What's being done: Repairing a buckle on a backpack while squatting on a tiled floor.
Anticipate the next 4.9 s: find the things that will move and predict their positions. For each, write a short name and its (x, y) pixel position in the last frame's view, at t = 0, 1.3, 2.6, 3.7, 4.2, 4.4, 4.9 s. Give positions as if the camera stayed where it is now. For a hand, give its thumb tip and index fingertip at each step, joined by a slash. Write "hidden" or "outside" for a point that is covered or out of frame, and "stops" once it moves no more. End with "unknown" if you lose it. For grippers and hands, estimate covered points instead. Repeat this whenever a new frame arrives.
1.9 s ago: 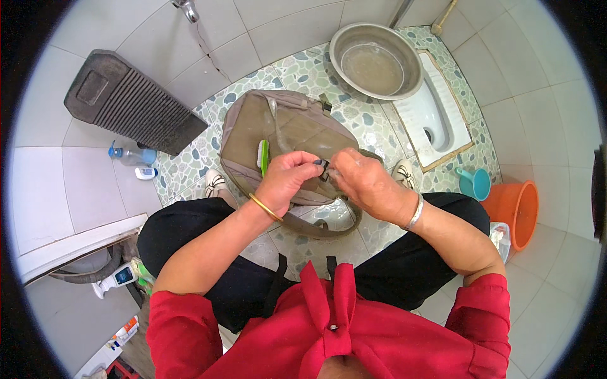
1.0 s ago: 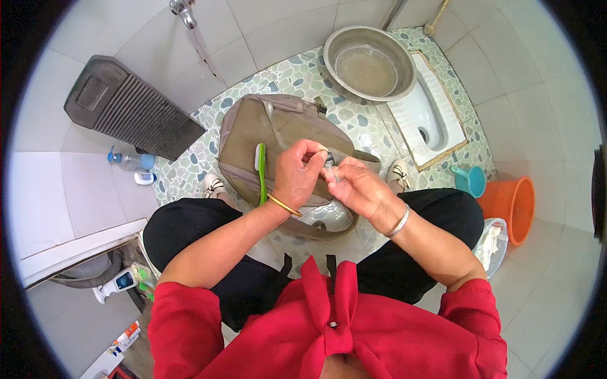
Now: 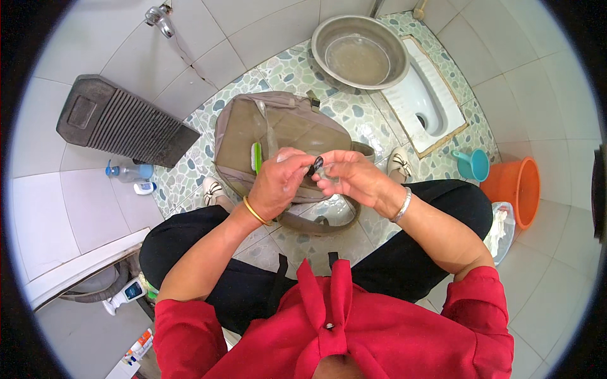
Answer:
olive backpack strap with black buckle: (316, 166) (349, 221) (323, 173) (319, 151) (309, 153) (310, 152) (317, 150)
left hand: (302, 170)/(311, 161) (284, 177)/(296, 165) (313, 159)/(310, 164) (308, 154)/(301, 156) (300, 159)/(298, 154) (303, 159)/(300, 150) (308, 156)/(306, 144)
right hand: (326, 168)/(318, 163) (350, 230)/(359, 221) (337, 176)/(331, 167) (329, 164)/(322, 142) (317, 164)/(321, 149) (316, 163)/(320, 159) (320, 152)/(324, 156)

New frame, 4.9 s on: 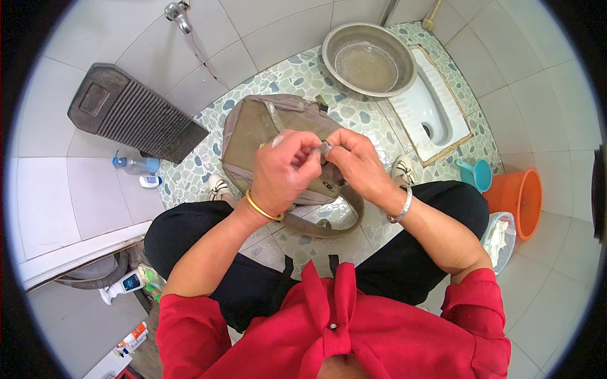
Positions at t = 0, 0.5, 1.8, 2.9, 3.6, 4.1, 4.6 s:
olive backpack strap with black buckle: (324, 149) (316, 143) (315, 145) (312, 136) (313, 141) (315, 144) (321, 157)
left hand: (315, 154)/(314, 142) (307, 155)/(311, 148) (298, 134)/(294, 129) (302, 150)/(306, 145) (308, 151)/(309, 147) (310, 154)/(308, 149) (310, 153)/(318, 139)
right hand: (327, 151)/(331, 156) (323, 151)/(321, 151) (325, 152)/(326, 150) (316, 148)/(321, 143) (320, 147)/(324, 147) (318, 147)/(325, 148) (334, 151)/(333, 153)

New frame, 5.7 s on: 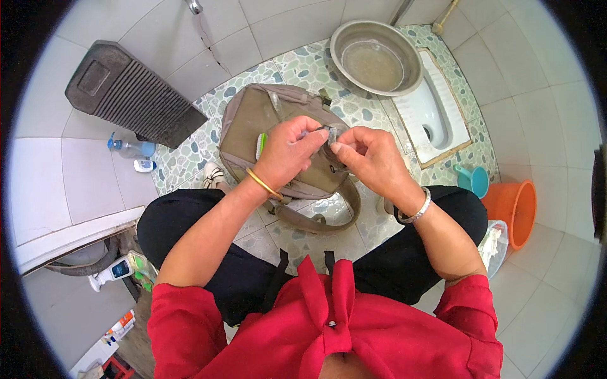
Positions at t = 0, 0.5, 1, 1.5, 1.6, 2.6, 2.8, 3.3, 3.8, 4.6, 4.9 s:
olive backpack strap with black buckle: (329, 134) (331, 144) (331, 134) (330, 132) (330, 130) (314, 127) (311, 122) (314, 120) (316, 141) (319, 155) (321, 152)
left hand: (324, 134)/(324, 137) (323, 141)/(321, 136) (325, 132)/(322, 131) (325, 130)/(320, 132) (324, 129)/(318, 129) (310, 130)/(311, 122) (302, 120)/(306, 113) (305, 124)/(308, 113) (312, 143)/(313, 134) (317, 160)/(322, 159) (319, 150)/(319, 149)
right hand: (339, 149)/(346, 152) (338, 145)/(337, 147) (338, 139)/(340, 139) (338, 133)/(338, 133) (339, 129)/(336, 131) (326, 126)/(329, 133) (321, 123)/(326, 130) (329, 105)/(328, 101) (329, 138)/(323, 137) (329, 154)/(329, 150) (330, 157)/(332, 152)

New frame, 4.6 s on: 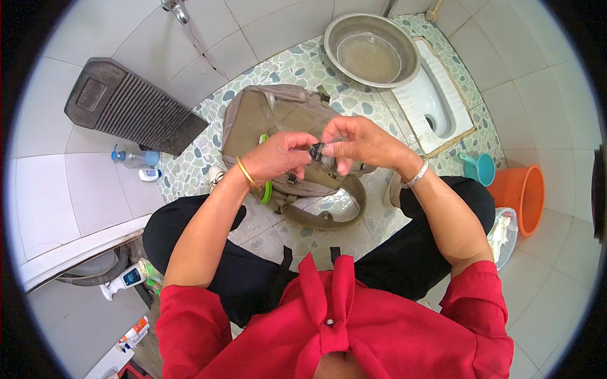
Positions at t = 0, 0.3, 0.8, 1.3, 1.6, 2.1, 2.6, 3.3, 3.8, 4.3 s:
olive backpack strap with black buckle: (317, 152) (319, 149) (313, 134) (317, 133) (307, 170) (340, 143) (335, 138) (330, 164) (379, 143) (429, 170)
left hand: (315, 157)/(321, 156) (316, 147)/(317, 146) (304, 129)/(305, 132) (309, 128)/(317, 130) (303, 129)/(306, 128) (297, 158)/(299, 138) (227, 87)/(235, 77) (317, 103)/(313, 113) (340, 124)/(339, 109) (359, 156)/(362, 130)
right hand: (327, 150)/(327, 146) (327, 153)/(329, 148) (324, 143)/(324, 132) (331, 134)/(329, 125) (322, 165)/(321, 158) (350, 143)/(351, 138) (348, 139)/(348, 133) (341, 160)/(339, 156) (393, 139)/(390, 133) (440, 167)/(431, 159)

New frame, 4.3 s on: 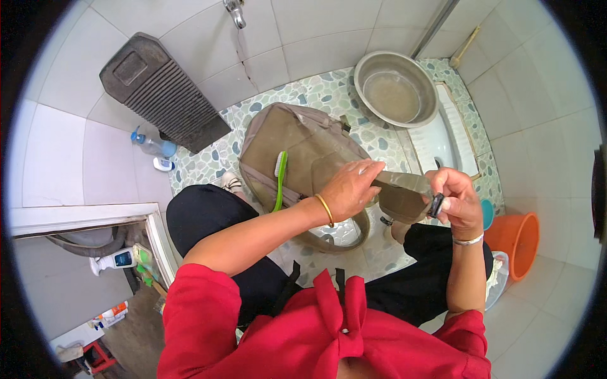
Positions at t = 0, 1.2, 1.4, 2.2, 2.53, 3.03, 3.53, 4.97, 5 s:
olive backpack strap with black buckle: (435, 205) (388, 180) (383, 186) (378, 172) (372, 182) (370, 173) (371, 171) (357, 166) (358, 165)
left hand: (375, 186)/(382, 163) (373, 176)/(376, 163) (375, 176)/(378, 173) (368, 168)/(375, 171) (365, 183)/(367, 182) (361, 173)/(367, 171) (362, 168)/(367, 167) (353, 167)/(352, 163) (353, 167)/(353, 163)
right hand: (446, 202)/(440, 195) (401, 179)/(395, 176) (397, 184)/(393, 182) (390, 173)/(388, 168) (386, 183)/(383, 177) (383, 175)/(382, 167) (374, 184)/(380, 158) (359, 185)/(366, 159) (360, 184)/(367, 159)

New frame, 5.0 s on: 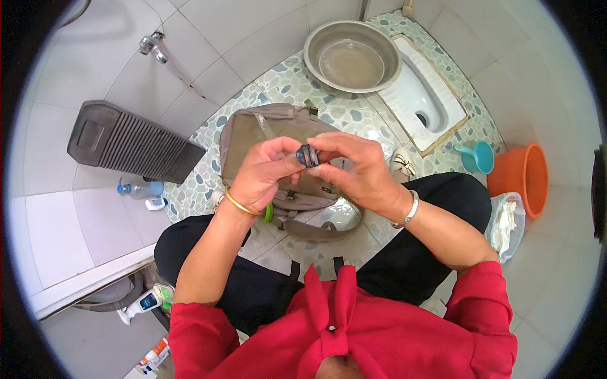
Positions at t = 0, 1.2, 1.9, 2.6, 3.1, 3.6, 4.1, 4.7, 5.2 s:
left hand: (303, 159)/(304, 153) (303, 156)/(302, 143) (306, 160)/(306, 155) (302, 167)/(304, 161) (305, 163)/(306, 148) (308, 164)/(305, 140) (311, 165)/(307, 137) (304, 161)/(303, 141) (308, 174)/(309, 152)
right hand: (316, 174)/(313, 146) (319, 154)/(311, 144) (322, 166)/(317, 153) (315, 180)/(310, 156) (319, 168)/(315, 144) (319, 171)/(317, 149) (319, 170)/(318, 149) (323, 146)/(320, 147) (323, 155)/(322, 160)

